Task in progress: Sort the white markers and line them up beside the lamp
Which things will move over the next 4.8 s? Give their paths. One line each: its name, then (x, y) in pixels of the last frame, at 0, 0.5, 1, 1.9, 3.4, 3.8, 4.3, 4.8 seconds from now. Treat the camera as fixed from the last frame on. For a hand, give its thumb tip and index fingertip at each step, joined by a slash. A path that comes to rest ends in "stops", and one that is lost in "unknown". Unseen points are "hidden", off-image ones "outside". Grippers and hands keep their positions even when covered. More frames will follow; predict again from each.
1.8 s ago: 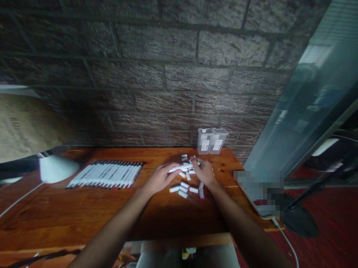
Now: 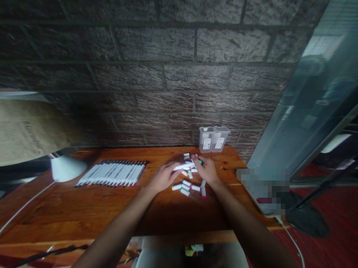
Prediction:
white marker with green caps: (187, 165) (188, 167) (188, 166) (188, 156) (179, 157) (217, 123) (204, 130) (202, 132)
left hand: (181, 171)/(184, 167) (185, 172)/(182, 173) (185, 173)/(182, 175) (176, 163)/(177, 158) (172, 158)/(169, 154) (154, 149)/(159, 156) (153, 149)/(160, 157) (173, 161)/(173, 167)
right hand: (193, 157)/(194, 167) (192, 157)/(194, 170) (192, 157)/(195, 171) (202, 155)/(200, 151) (180, 173)/(180, 173) (206, 131)/(208, 131) (203, 129)/(204, 133) (197, 148)/(196, 152)

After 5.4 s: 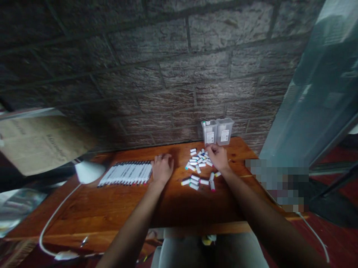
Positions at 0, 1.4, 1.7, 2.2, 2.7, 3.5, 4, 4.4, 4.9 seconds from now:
white marker with pink tip: (153, 171) (179, 158) (181, 158) (180, 158) (180, 156) (181, 157) (184, 162) stops
left hand: (173, 160)/(172, 158) (179, 160)/(180, 155) (181, 161)/(181, 155) (180, 160)/(181, 154) (179, 160)/(181, 154) (181, 160)/(182, 155) (186, 164)/(186, 159) stops
right hand: (207, 145)/(207, 153) (198, 154)/(200, 161) (197, 155)/(199, 162) (196, 156)/(199, 164) (194, 158)/(200, 166) (193, 161)/(198, 168) (192, 163)/(196, 169) stops

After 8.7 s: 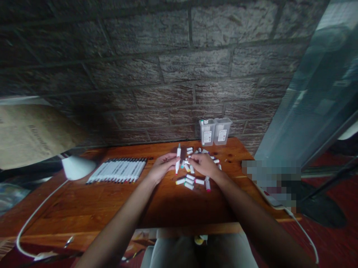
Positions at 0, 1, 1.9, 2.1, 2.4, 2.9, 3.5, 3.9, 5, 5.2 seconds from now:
white marker with pink tip: (178, 158) (177, 158) (178, 158) (179, 159) (179, 159) (179, 160) (178, 155) (184, 157) (187, 161) (184, 156)
left hand: (179, 159)/(179, 156) (178, 158)/(179, 156) (179, 159)/(180, 156) (180, 159)/(180, 157) (180, 160)/(181, 158) (181, 160)/(181, 157) (180, 158)/(177, 156) (184, 164)/(182, 161) (188, 168)/(189, 164) (184, 163)/(186, 160)
right hand: (188, 160)/(191, 167) (188, 161)/(191, 167) (187, 163)/(191, 169) (187, 163)/(190, 169) (187, 164)/(191, 170) (187, 164)/(191, 171) (186, 156)/(184, 155) (185, 157)/(185, 156) (187, 156)/(186, 155) (192, 164)/(192, 165)

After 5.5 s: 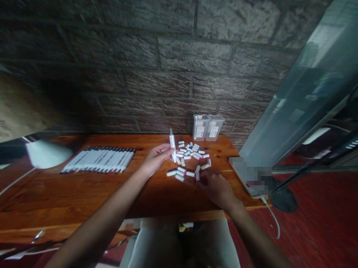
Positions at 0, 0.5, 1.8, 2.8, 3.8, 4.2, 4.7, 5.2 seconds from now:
white cap with pink end: (197, 177) (198, 174) (175, 154) (175, 154) (175, 155) (175, 158) hidden hidden
left hand: (175, 151)/(176, 149) (175, 152)/(177, 149) (170, 149)/(170, 144) (169, 148)/(169, 144) (170, 148)/(169, 145) (172, 149)/(170, 146) (175, 153)/(174, 149) (177, 156)/(177, 152)
right hand: (200, 182)/(201, 180) (199, 175)/(201, 178) (176, 156)/(175, 152) (176, 155)/(175, 152) (176, 156)/(175, 152) (175, 157)/(174, 155) (175, 160)/(173, 158) (174, 166)/(170, 165)

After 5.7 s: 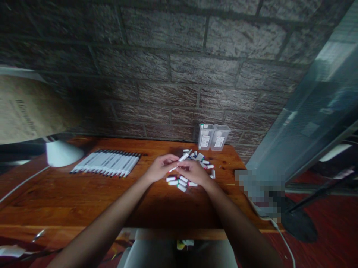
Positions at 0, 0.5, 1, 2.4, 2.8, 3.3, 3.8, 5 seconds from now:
white marker with pink tip: (180, 161) (182, 160) (206, 159) (198, 155) (195, 158) (189, 161) (186, 166) (202, 160)
white cap with pink end: (192, 184) (192, 184) (192, 184) (182, 162) (182, 163) (176, 167) (172, 175) (185, 160)
left hand: (180, 165)/(181, 162) (180, 164)/(181, 163) (188, 179)/(188, 177) (186, 167)/(186, 162) (186, 169)/(187, 163) (172, 152)/(181, 157) (158, 148)/(180, 150) (148, 146)/(168, 147)
right hand: (178, 169)/(175, 168) (184, 156)/(184, 161) (209, 142)/(211, 153) (206, 143)/(200, 153) (193, 149)/(190, 159) (190, 151)/(185, 158) (176, 162)/(177, 171) (194, 152)/(192, 161)

